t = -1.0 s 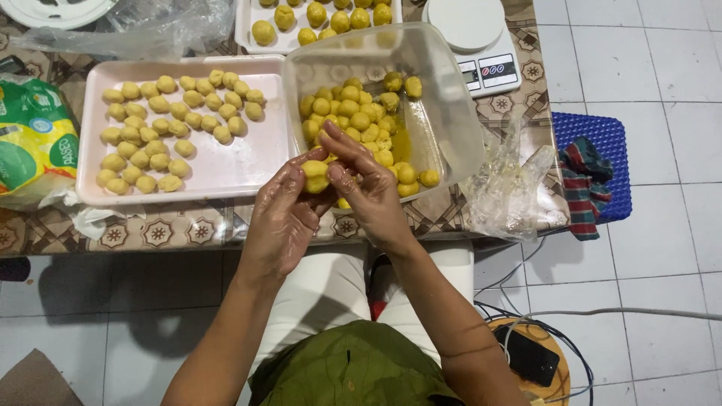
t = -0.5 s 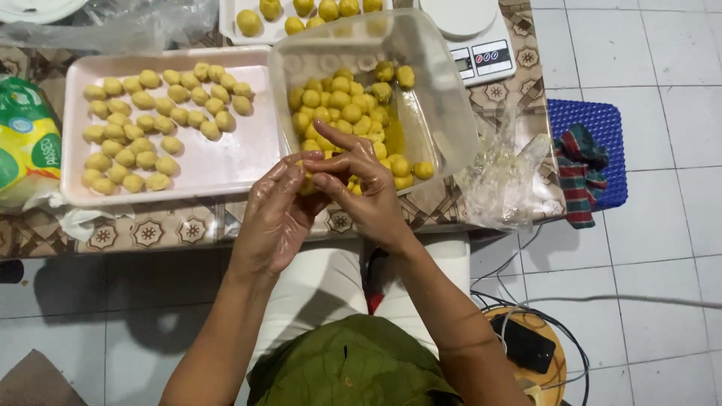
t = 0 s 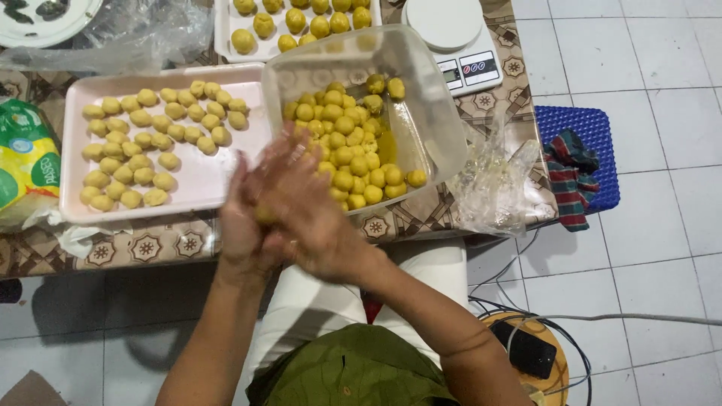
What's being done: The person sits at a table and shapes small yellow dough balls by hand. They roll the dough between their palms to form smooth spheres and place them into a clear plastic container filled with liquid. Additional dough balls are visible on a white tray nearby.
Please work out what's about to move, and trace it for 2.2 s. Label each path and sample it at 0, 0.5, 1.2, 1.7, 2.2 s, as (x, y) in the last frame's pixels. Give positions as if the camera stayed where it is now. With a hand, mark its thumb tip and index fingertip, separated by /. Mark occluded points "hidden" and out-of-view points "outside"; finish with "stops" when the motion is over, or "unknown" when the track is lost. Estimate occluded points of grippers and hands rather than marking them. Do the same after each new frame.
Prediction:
small yellow dough ball: (266, 214) (274, 218) hidden hidden (293, 204)
left hand: (239, 148)/(289, 126) (226, 136)/(280, 99) (279, 141)/(325, 128) (246, 134)/(301, 108) (240, 137)/(292, 118)
right hand: (257, 244)/(252, 197) (288, 254)/(280, 194) (279, 224)/(283, 153) (268, 268)/(254, 213) (288, 231)/(282, 191)

